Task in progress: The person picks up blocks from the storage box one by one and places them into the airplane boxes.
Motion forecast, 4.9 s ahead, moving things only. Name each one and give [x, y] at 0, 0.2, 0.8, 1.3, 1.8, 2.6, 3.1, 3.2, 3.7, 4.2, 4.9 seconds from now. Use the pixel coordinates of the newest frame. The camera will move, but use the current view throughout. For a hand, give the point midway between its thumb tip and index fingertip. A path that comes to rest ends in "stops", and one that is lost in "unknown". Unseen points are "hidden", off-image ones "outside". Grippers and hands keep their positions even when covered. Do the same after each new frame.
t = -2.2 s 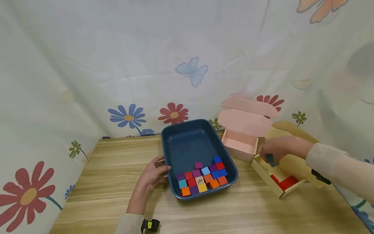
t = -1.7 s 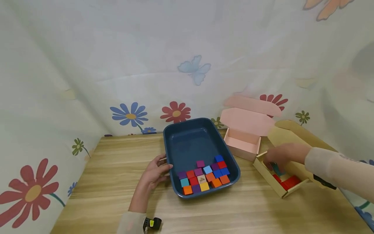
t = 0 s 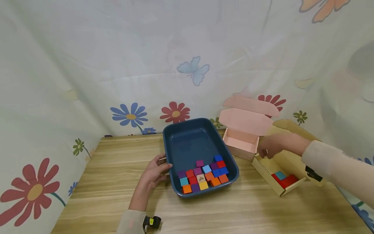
purple block: [200, 164] [200, 164] [200, 164] [199, 164] [197, 163] [212, 148] [228, 142] [230, 142] [243, 144] [266, 152] [282, 168]
right hand: [260, 157] [244, 149] [203, 155] [193, 165] [193, 166] [207, 149] [222, 146] [224, 145] [237, 147] [260, 155] [279, 169]

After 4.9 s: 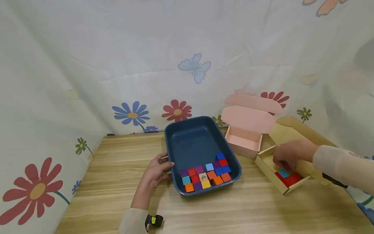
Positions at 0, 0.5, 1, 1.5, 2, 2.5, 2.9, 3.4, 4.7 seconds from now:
dark purple block: [184, 173] [184, 173] [184, 173] [184, 173] [184, 173] [184, 173] [183, 173] [183, 168] [230, 141]
right hand: [282, 167] [280, 169] [265, 162] [224, 149] [187, 166] [180, 173] [178, 173] [179, 170] [224, 143]

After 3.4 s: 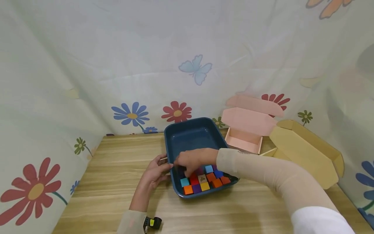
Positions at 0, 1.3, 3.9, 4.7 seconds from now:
dark purple block: [182, 170] [230, 143] [273, 172] [273, 172]
right hand: [178, 172] [223, 145] [237, 147] [188, 165]

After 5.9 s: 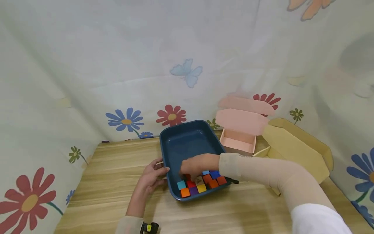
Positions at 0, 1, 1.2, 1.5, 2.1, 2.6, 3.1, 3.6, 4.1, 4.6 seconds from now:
red block: [187, 176] [197, 161] [207, 157] [221, 153] [252, 153] [262, 156] [264, 162] [262, 163] stops
right hand: [184, 180] [193, 163] [203, 158] [216, 155] [247, 155] [257, 159] [257, 165] [256, 164] [256, 160] unknown

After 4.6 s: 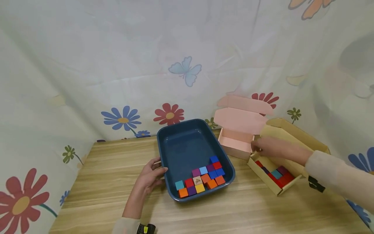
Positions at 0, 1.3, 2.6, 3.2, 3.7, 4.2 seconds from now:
purple block: [196, 172] [195, 172] [200, 152] [216, 142] [241, 146] [261, 156]

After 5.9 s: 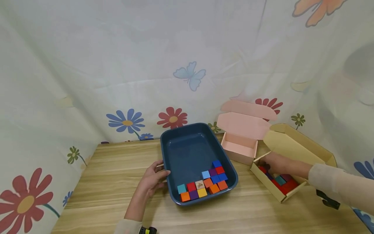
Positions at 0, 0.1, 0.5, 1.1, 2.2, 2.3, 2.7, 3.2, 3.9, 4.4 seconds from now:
wooden block with printed picture: [200, 185] [200, 185] [200, 185] [200, 185] [199, 185] [199, 184] [198, 182] [197, 172] [210, 160] [242, 156]

